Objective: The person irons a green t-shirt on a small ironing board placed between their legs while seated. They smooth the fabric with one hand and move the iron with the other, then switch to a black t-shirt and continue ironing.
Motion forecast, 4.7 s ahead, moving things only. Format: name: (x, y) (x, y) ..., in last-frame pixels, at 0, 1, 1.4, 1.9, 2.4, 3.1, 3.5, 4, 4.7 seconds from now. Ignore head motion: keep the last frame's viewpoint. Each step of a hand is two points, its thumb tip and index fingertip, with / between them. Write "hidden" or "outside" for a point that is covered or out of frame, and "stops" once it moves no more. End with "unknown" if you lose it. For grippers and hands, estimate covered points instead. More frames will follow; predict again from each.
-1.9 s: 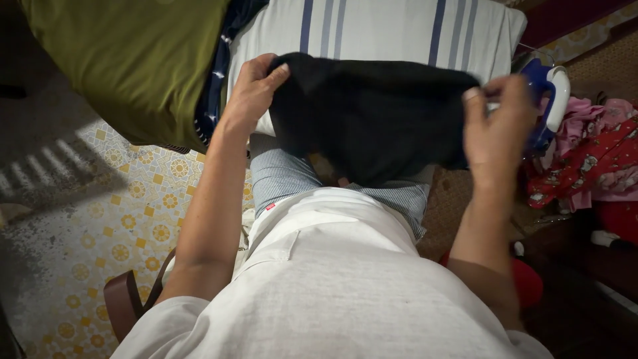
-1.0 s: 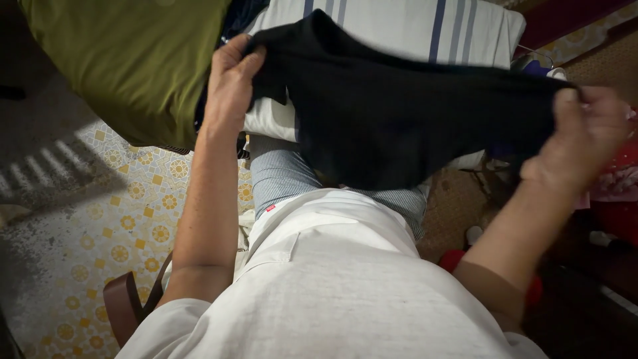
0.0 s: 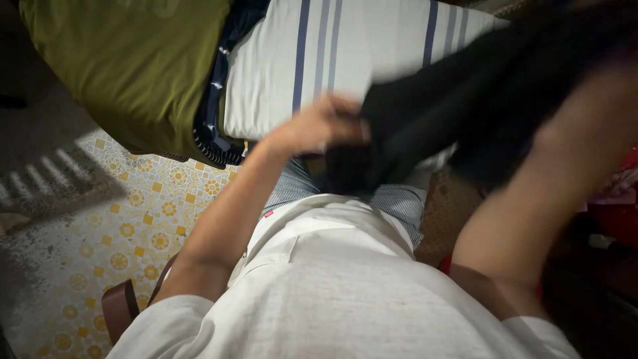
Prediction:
black t-shirt: (459, 105) (381, 78) (389, 66) (387, 68) (377, 76) (384, 81) (389, 74) (389, 64) (377, 88)
left hand: (356, 135)/(357, 125) (347, 66)/(329, 25) outside outside (295, 94)/(296, 87) (269, 101)/(277, 94) (480, 76)/(468, 59) unknown
right hand: (550, 55)/(566, 37) (442, 57)/(436, 62) (492, 12)/outside (483, 15)/(497, 2) (436, 125)/(437, 120) (454, 134)/(458, 132) (479, 124)/(482, 123) (483, 142)/(492, 133) (473, 172)/(470, 163)

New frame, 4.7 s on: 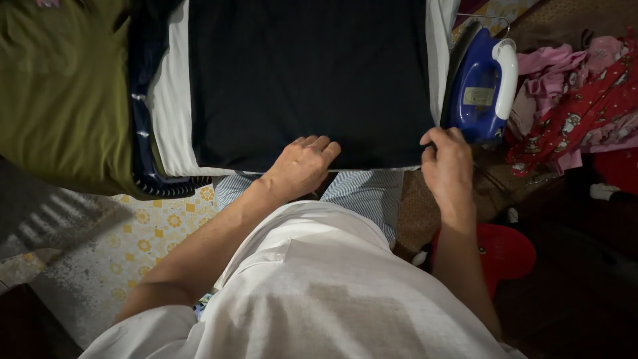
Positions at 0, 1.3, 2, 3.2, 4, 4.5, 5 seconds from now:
blue and white iron: (482, 90) (482, 90) (485, 84) (357, 152) (362, 101) (331, 71) (322, 64)
left hand: (323, 162)/(333, 149) (395, 41)/(407, 6) (395, 147)/(400, 119) (280, 162)/(287, 155) (223, 92)/(198, 67) (208, 44)/(182, 32) (176, 20)/(179, 9)
right hand: (429, 148)/(425, 139) (461, 8)/(464, 14) (493, 73)/(501, 71) (352, 163)/(374, 143) (344, 78)/(372, 71) (319, 49)/(345, 32) (312, 50)/(337, 63)

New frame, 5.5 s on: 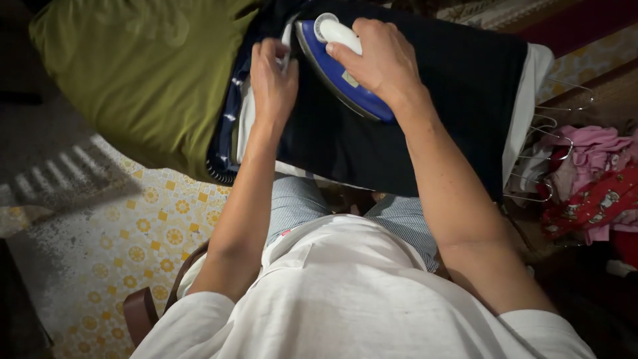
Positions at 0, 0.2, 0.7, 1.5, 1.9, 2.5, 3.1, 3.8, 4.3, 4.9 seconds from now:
blue and white iron: (341, 68) (365, 83) (398, 139) (406, 173) (321, 169) (330, 166) (402, 166) (377, 143) (362, 122) (401, 88)
left hand: (295, 62)/(286, 54) (296, 119)/(283, 111) (287, 148)/(276, 142) (270, 162)/(264, 155) (267, 168)/(262, 158) (260, 163)/(261, 158) (289, 157)/(286, 157) (302, 163)/(297, 152) (314, 175)/(305, 167) (307, 173)/(306, 153)
right hand: (333, 48)/(358, 49) (355, 65)/(377, 64) (395, 137)/(413, 135) (408, 176)/(422, 173) (321, 177)/(338, 161) (332, 174)/(352, 162) (402, 160)/(422, 166) (378, 131)/(399, 134) (361, 106)/(385, 109) (398, 63)/(421, 62)

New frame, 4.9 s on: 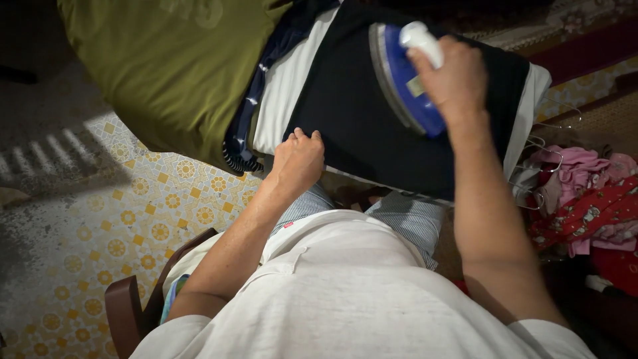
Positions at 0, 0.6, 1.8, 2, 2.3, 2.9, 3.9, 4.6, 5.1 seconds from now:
blue and white iron: (409, 78) (397, 165) (455, 143) (463, 106) (473, 65) (432, 134) (502, 190) (527, 120) (516, 153)
left hand: (311, 154)/(312, 136) (306, 146)/(312, 135) (375, 158)/(373, 102) (376, 160)/(374, 100) (376, 161)/(375, 101) (368, 166)/(370, 97) (427, 184)/(443, 112) stops
right hand: (409, 52)/(429, 55) (400, 168)/(416, 162) (459, 134)/(473, 142) (472, 87)/(487, 94) (484, 36)/(497, 40) (437, 132)/(462, 129) (516, 182)/(512, 193) (549, 100)/(558, 104) (536, 138)/(536, 143)

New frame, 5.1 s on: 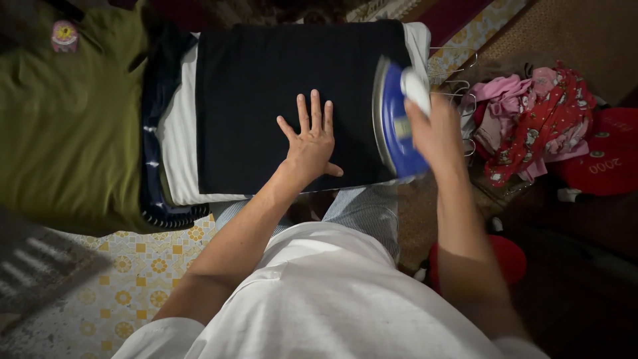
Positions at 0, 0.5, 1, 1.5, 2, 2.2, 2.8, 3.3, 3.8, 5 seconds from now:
blue and white iron: (401, 120) (392, 123) (370, 126) (360, 103) (336, 117) (348, 64) (242, 147) (291, 72) (194, 55) (195, 95)
left hand: (343, 176)/(326, 105) (318, 183)/(303, 112) (315, 181)/(302, 109) (307, 180)/(296, 106) (298, 179)/(279, 107) (299, 180)/(274, 112) (195, 101)/(197, 86) (191, 40)/(177, 38) (157, 40)/(152, 43) (192, 110)/(182, 111)
right hand: (408, 102)/(415, 104) (395, 101)/(402, 110) (375, 105)/(393, 107) (364, 80)/(377, 80) (344, 100)/(367, 92) (345, 30)/(366, 35) (267, 144)/(291, 125) (309, 62)/(340, 68) (227, 58)/(258, 54) (211, 71)/(237, 64)

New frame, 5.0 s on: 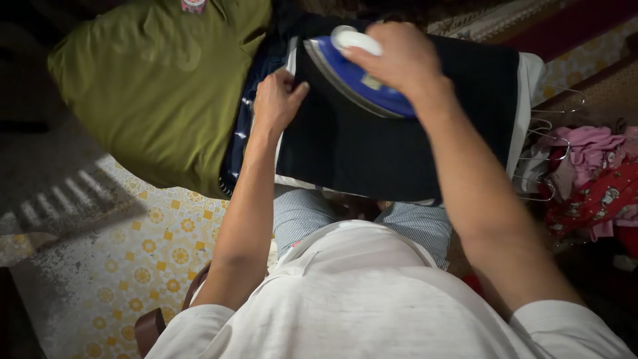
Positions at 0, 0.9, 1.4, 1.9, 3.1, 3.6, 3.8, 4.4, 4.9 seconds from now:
black t-shirt: (394, 130) (394, 130) (394, 130) (394, 130) (420, 111) (429, 114) (442, 93) (389, 140) (383, 112)
blue and white iron: (357, 75) (379, 164) (493, 179) (570, 153) stops
left hand: (305, 85)/(292, 84) (291, 126)/(282, 131) (373, 158)/(383, 136) (435, 171)/(451, 149) (319, 125)/(304, 97) (345, 104)/(363, 65) (330, 50)/(357, 11) (283, 172)/(292, 156) (440, 137)/(444, 111)
right hand: (348, 53)/(370, 51) (380, 168)/(398, 155) (511, 158)/(509, 167) (587, 132)/(587, 144) (507, 137)/(523, 130) (508, 118)/(511, 116) (523, 82)/(528, 87) (473, 199)/(468, 189) (452, 149)/(467, 133)

